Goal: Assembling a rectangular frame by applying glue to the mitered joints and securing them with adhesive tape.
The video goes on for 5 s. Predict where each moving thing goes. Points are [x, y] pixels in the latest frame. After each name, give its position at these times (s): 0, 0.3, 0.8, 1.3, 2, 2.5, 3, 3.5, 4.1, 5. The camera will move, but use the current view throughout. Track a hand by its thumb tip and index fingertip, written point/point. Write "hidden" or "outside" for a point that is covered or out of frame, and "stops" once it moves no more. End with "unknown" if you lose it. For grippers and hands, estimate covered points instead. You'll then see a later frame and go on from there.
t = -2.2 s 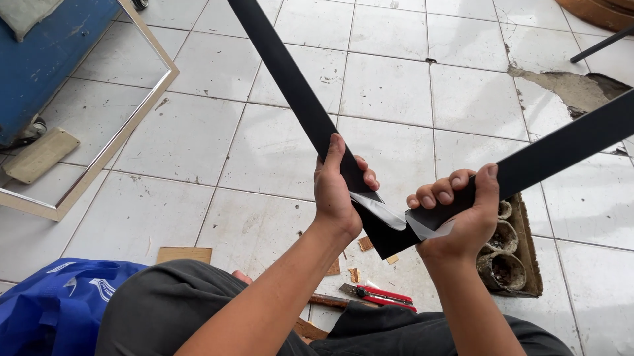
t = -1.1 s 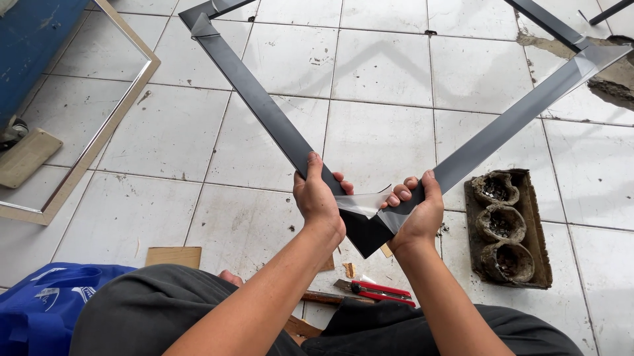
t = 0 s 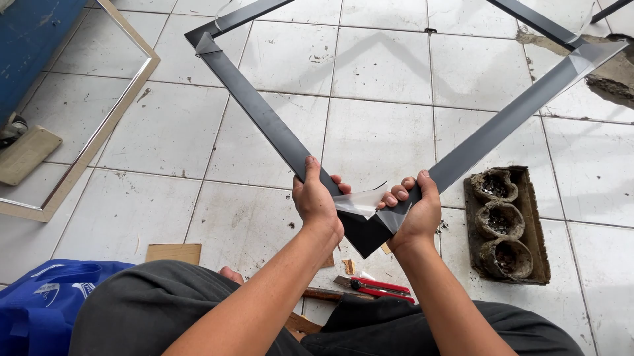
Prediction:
black rectangular picture frame: [391, 79] [381, 83] [373, 92] [378, 89] [377, 90] [372, 90] stops
right hand: [426, 172]/[413, 184] [422, 171]/[409, 182] [415, 169]/[407, 181] [417, 165]/[408, 176] stops

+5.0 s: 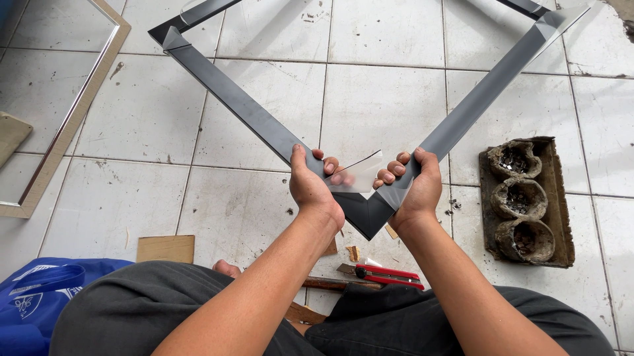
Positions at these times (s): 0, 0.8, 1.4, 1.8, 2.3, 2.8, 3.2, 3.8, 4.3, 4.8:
black rectangular picture frame: [367, 65] [388, 65] [431, 84] [466, 131] [442, 173] [431, 175] [400, 154] [345, 126] [345, 133] [445, 131]
left hand: [295, 146]/[313, 154] [298, 146]/[316, 155] [294, 141]/[312, 148] [295, 145]/[275, 144] [211, 246]/[203, 225] [308, 308]/[316, 325] [366, 252]/[378, 236] [223, 179]/[264, 170] [211, 170]/[242, 162] [285, 150]/[297, 156]
right hand: [421, 151]/[411, 158] [425, 154]/[413, 160] [475, 162]/[459, 149] [551, 202]/[520, 187] [525, 274]/[459, 253] [497, 272]/[434, 245] [415, 262]/[387, 224] [514, 205]/[475, 178] [572, 217]/[523, 184] [624, 260]/[574, 207]

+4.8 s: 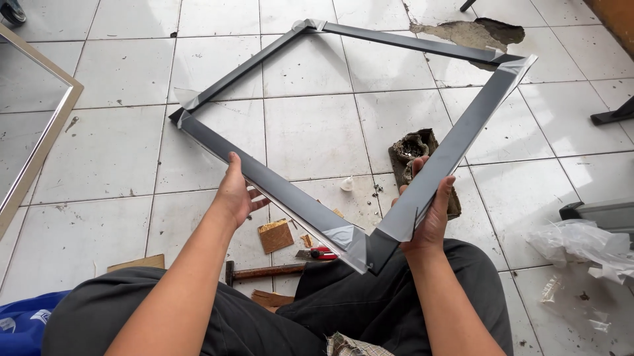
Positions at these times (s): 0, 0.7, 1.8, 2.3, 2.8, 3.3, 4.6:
black rectangular picture frame: [342, 119] [305, 114] [274, 114] [247, 111] [253, 112] [253, 112] [236, 104]
left hand: [229, 152]/[242, 162] [285, 197]/[296, 198] [300, 185]/[290, 189] [218, 169]/[212, 171] [321, 232]/[265, 193] [272, 197]/[249, 201] [223, 192]/[251, 197]
right hand: [458, 176]/[431, 155] [361, 176]/[343, 175] [308, 218]/[307, 205] [351, 200]/[332, 198] [368, 173]/[338, 176] [346, 174]/[325, 179] [333, 145]/[333, 147]

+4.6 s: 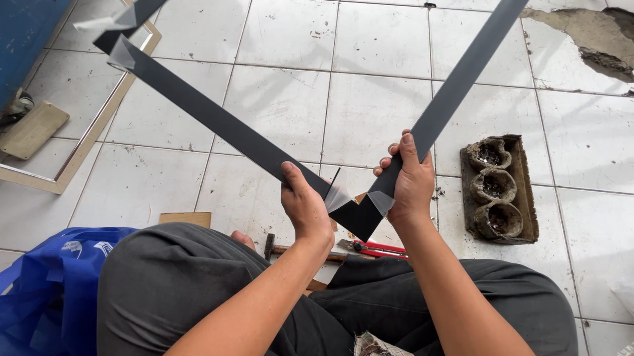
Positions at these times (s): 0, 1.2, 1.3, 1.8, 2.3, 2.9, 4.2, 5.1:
black rectangular picture frame: [312, 74] [306, 157] [304, 154] [300, 155] [308, 167] [307, 193] [300, 240] [295, 240]
small white glue bottle: hidden hidden [404, 182] [404, 182] [404, 182] [416, 141] [421, 170] [419, 169]
left hand: [283, 166]/[308, 176] [190, 95]/[267, 123] [187, 95]/[265, 124] [143, 131]/[240, 136] [135, 155]/[235, 150] [96, 187]/[208, 180] [72, 234]/[191, 231] [68, 232]/[186, 229]
right hand: [409, 135]/[407, 136] [395, 234]/[408, 206] [383, 246]/[394, 218] [351, 224]/[365, 193] [402, 193]/[417, 170] [398, 160]/[394, 159] [390, 210]/[403, 187] [387, 207]/[398, 195]

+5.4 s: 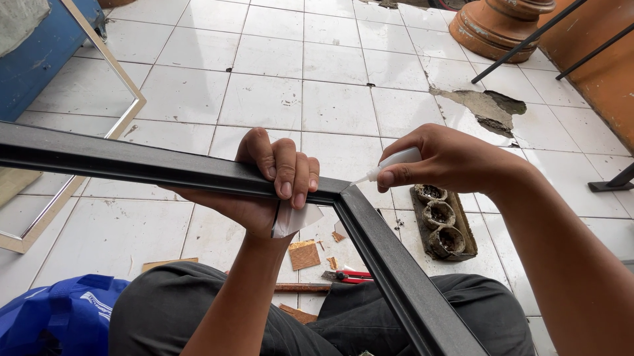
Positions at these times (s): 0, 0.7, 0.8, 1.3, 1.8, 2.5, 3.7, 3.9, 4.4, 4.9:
black rectangular picture frame: [330, 191] [330, 191] [330, 191] [329, 191] [328, 190] [328, 189] [341, 189] stops
small white glue bottle: [397, 161] [393, 163] [393, 162] [393, 162] [393, 161] [393, 160] [394, 208] [390, 222] stops
left hand: [165, 193]/[264, 181] [163, 193]/[264, 183] [164, 192]/[264, 182] [164, 192]/[263, 182] [164, 191]/[262, 181] [163, 194]/[261, 180] [201, 173]/[287, 174] [210, 171]/[290, 171] [216, 164]/[294, 166] [217, 163]/[295, 168]
right hand: [381, 182]/[384, 189] [376, 186]/[378, 188] [376, 184]/[380, 189] [377, 182]/[381, 188] [376, 183]/[381, 189] [377, 179]/[382, 188] [388, 213]/[387, 209] [387, 227]/[386, 218] [403, 204]/[400, 179] [397, 186]/[366, 158]

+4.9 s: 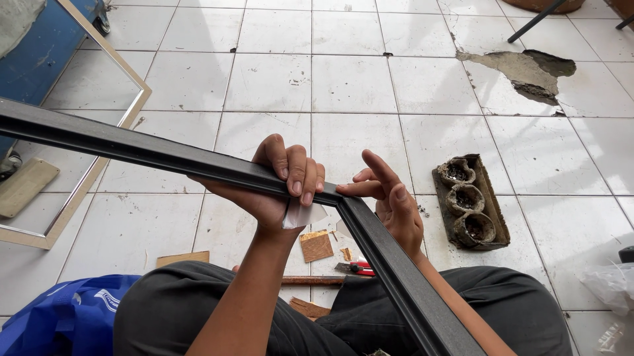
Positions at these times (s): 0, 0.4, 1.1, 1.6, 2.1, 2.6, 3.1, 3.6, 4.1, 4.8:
black rectangular picture frame: [332, 195] [332, 196] [338, 192] [337, 184] [354, 183] [352, 132] [331, 111] [325, 123] [330, 122] [333, 115]
left hand: [188, 183]/[276, 181] [189, 180]/[275, 181] [209, 170]/[290, 177] [230, 151]/[302, 163] [249, 144]/[310, 158] [272, 147]/[309, 167] [269, 179]/[302, 193] [269, 186]/[301, 196] [273, 184]/[298, 194] [279, 180]/[288, 188]
right hand: [400, 189]/[365, 154] [385, 183]/[368, 156] [370, 247]/[381, 209] [382, 223]/[364, 204] [403, 182]/[398, 176] [380, 179]/[378, 175] [358, 189]/[357, 191] [355, 194]/[353, 197] [360, 193]/[352, 195] [341, 225]/[340, 220]

